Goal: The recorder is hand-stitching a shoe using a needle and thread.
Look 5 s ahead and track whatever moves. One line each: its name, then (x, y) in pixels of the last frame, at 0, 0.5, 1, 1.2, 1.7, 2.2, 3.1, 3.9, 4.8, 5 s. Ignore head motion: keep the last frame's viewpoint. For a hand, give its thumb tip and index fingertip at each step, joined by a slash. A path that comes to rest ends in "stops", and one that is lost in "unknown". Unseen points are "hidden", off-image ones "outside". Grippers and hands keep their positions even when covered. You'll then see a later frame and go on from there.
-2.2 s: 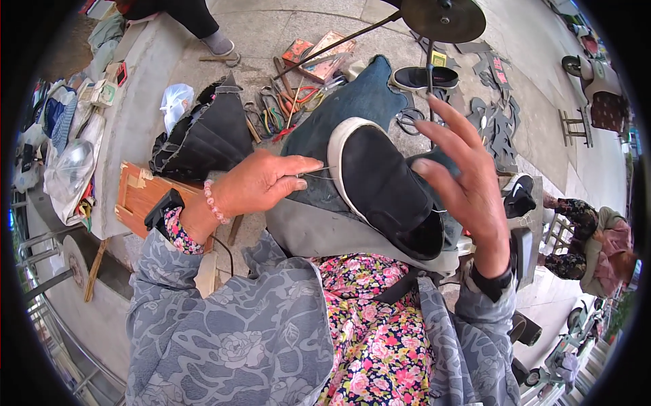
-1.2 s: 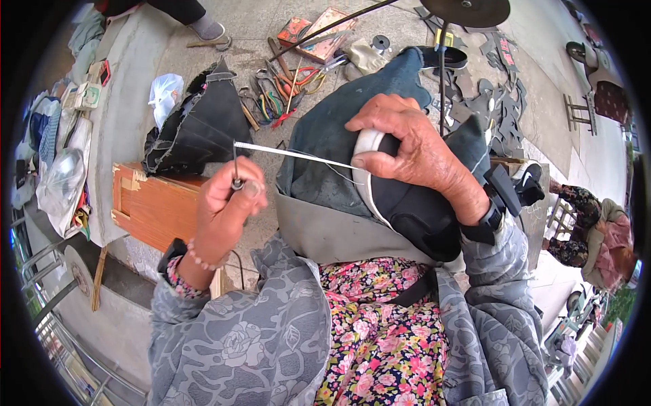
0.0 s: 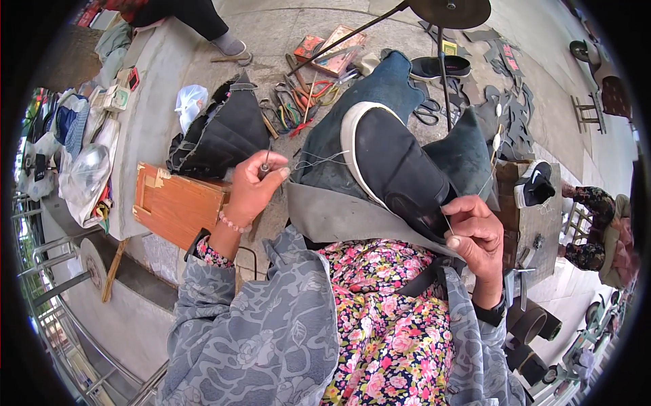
metal stitching awl with loop handle: (265, 165) (341, 106) (305, 143) (316, 139) (250, 125) (249, 164) (305, 120) (294, 173) (315, 160) (284, 156)
white stitching thread: (317, 160) (329, 164) (339, 151) (343, 148) (310, 133) (314, 148) (339, 142) (322, 151) (343, 154) (331, 149)
left hand: (282, 173)/(283, 162) (367, 120)/(368, 98) (329, 159)/(327, 150) (340, 157)/(337, 149) (273, 119)/(272, 123) (243, 140)/(250, 133) (324, 133)/(323, 126) (298, 168)/(306, 151) (340, 169)/(342, 147) (315, 158)/(318, 162)
right hand: (452, 241)/(451, 237) (508, 235)/(499, 252) (491, 228)/(483, 243) (490, 227)/(483, 243) (493, 230)/(484, 244) (495, 230)/(486, 245) stops

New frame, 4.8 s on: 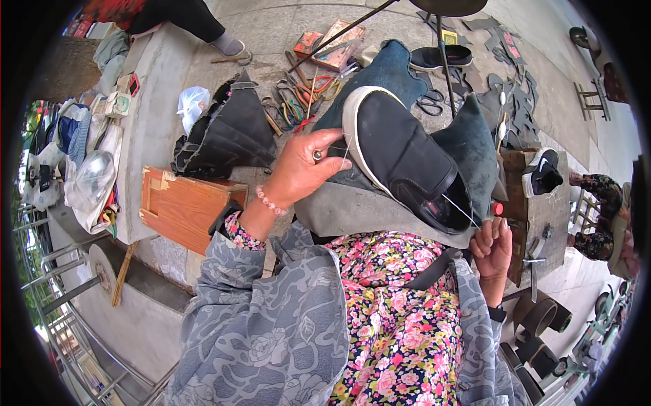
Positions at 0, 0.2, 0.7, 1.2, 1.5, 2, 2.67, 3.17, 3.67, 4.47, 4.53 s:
metal stitching awl with loop handle: (318, 154) (287, 152) (235, 167) (177, 200) (203, 184) (288, 154) (341, 155) (334, 153) (314, 146) (346, 155) (346, 155)
white stitching thread: (347, 147) (334, 143) (302, 151) (270, 169) (304, 163) (339, 149) (478, 193) (480, 196) (334, 145) hidden hidden
left hand: (344, 163)/(345, 140) (318, 152)/(321, 156) (237, 144)/(240, 156) (195, 197)/(191, 202) (221, 183)/(222, 176) (316, 158)/(333, 166) (366, 137)/(349, 103) (359, 138)/(348, 106) (304, 164)/(309, 142) (349, 162)/(357, 135) (350, 162)/(358, 135)
right hand: (505, 220)/(496, 236) (507, 221)/(499, 237) (539, 244)/(532, 253) (506, 206)/(511, 186) (454, 210)/(467, 167) (515, 216)/(495, 220) (486, 223)/(471, 243) (498, 226)/(481, 242) (454, 145)/(453, 95) (391, 135)/(368, 89) (390, 135)/(368, 89)

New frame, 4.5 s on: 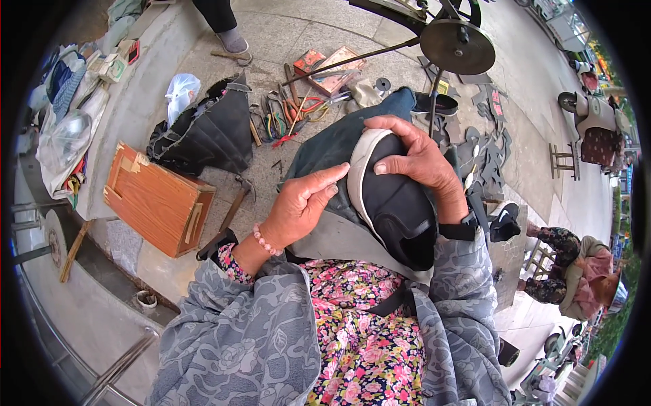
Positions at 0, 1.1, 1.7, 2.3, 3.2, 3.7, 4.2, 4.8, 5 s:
black slip-on shoe with white sole: (395, 201) (388, 217) (391, 218) (367, 195) (343, 184) (332, 171) (332, 172) (360, 193) (385, 207)
metal stitching awl with loop handle: (332, 183) hidden (328, 178) (307, 175) hidden hidden hidden (295, 158) (300, 160)
white stitching thread: hidden hidden hidden (440, 223) (420, 219) (410, 208) (409, 209) (432, 228) (436, 229)
left hand: (333, 190)/(346, 167) (298, 191)/(336, 177) (312, 182)/(335, 171) (279, 182)/(310, 166) (294, 167)/(315, 161) (288, 168)/(302, 159) (290, 163)/(304, 156) (292, 162)/(296, 158) (298, 163)/(302, 158)
right hand: (376, 173)/(366, 127) (355, 187)/(343, 153) (353, 180)/(345, 139) (388, 208)/(379, 200) (332, 184)/(324, 175) (324, 176)/(317, 168) (330, 177)/(323, 171) (371, 243)/(367, 231) (429, 245)/(437, 219)

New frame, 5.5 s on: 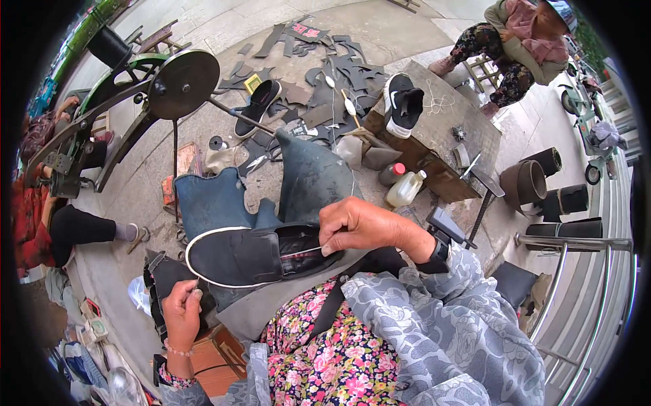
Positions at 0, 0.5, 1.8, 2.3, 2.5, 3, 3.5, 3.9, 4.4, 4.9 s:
black slip-on shoe with white sole: (260, 255) (248, 258) (240, 259) (249, 266) (255, 257) (257, 252) (242, 277) (232, 281) (235, 279) (249, 283)
metal stitching awl with loop handle: (195, 285) (197, 288) (194, 282) (205, 299) (209, 288) (202, 286) (209, 288) (210, 305) (178, 325) (176, 313)
white stitching thread: (303, 252) (344, 198) (325, 191) (325, 200) (329, 199) (332, 198) (216, 290) (216, 293) (190, 293) (206, 291)
left hand: (197, 291)/(197, 284) (196, 293)/(198, 286) (193, 286)/(188, 284) (206, 301)/(202, 302) (211, 289)/(205, 290) (213, 278)/(197, 295) (210, 307)/(205, 284) (213, 327)/(209, 297) (189, 325)/(196, 324) (160, 309)/(173, 308)
right hand: (326, 253)/(326, 249) (280, 261)/(279, 264) (243, 261)/(232, 255) (246, 273)/(228, 266) (256, 267)/(240, 262) (283, 261)/(268, 249) (201, 274)/(201, 260) (217, 276)/(211, 274) (210, 267)/(208, 265) (215, 276)/(201, 266)

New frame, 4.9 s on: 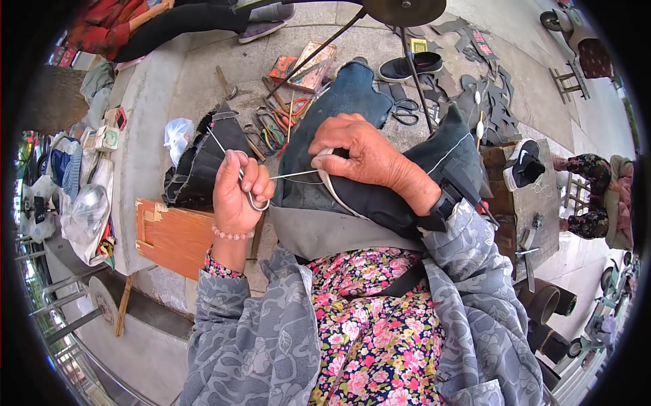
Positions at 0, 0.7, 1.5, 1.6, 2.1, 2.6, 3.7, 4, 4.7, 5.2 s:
black slip-on shoe with white sole: (374, 201) (379, 182) (379, 182) (379, 182) (379, 182) (379, 182) (379, 182) (379, 182) (374, 170) (378, 167)
metal stitching awl with loop handle: (240, 173) (262, 181) (280, 158) (281, 160) (261, 194) (285, 187) (180, 252) (206, 201) (280, 156) (308, 163)
white stitching thread: (294, 175) (305, 171) (311, 161) (315, 161) (302, 174) (320, 172) (250, 197) (285, 183) (444, 177) (454, 169)
left hand: (224, 156)/(242, 166) (286, 187)/(283, 171) (309, 162)/(305, 161) (309, 167)/(306, 168) (283, 195)/(288, 195) (307, 183)/(310, 186) (191, 248)/(191, 251) (226, 197)/(227, 184) (318, 141)/(311, 121) (338, 142)/(323, 119)
right hand: (323, 168)/(315, 148) (450, 231)/(448, 232) (484, 220)/(479, 238) (483, 219)/(478, 238) (490, 213)/(484, 232) (491, 211)/(486, 227) (486, 204)/(482, 203) (483, 192)/(483, 177) (457, 180)/(459, 173) (480, 197)/(454, 222)

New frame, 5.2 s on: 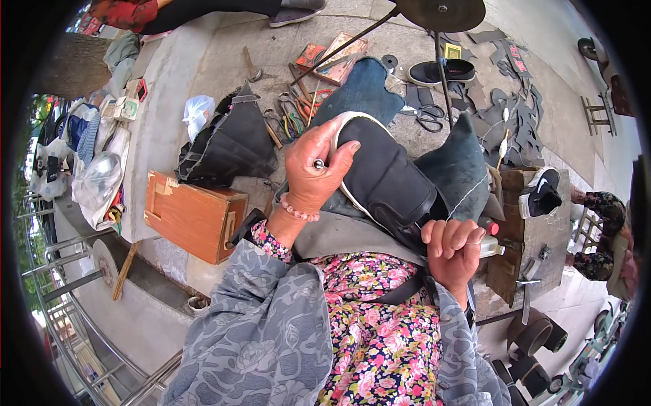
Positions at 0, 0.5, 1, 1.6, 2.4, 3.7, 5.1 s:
black slip-on shoe with white sole: (389, 180) (388, 185) (385, 183) (388, 185) (378, 203) (377, 206) (372, 186)
metal stitching awl with loop handle: (318, 163) (298, 159) (299, 156) (318, 164) (310, 174) (308, 174) (296, 163)
white stitching thread: (468, 193) (469, 193) (315, 159) hidden hidden hidden (454, 196)
left hand: (353, 146)/(340, 120) (338, 157)/(331, 133) (293, 172)/(304, 147) (318, 171)/(331, 146) (286, 198)/(304, 168) (286, 181)/(315, 166) (272, 173)/(298, 165)
right hand: (489, 228)/(458, 248) (486, 217)/(463, 226) (406, 160)/(398, 105) (359, 152)/(348, 109) (347, 171)/(331, 130) (326, 171)/(322, 145) (385, 151)/(344, 152)

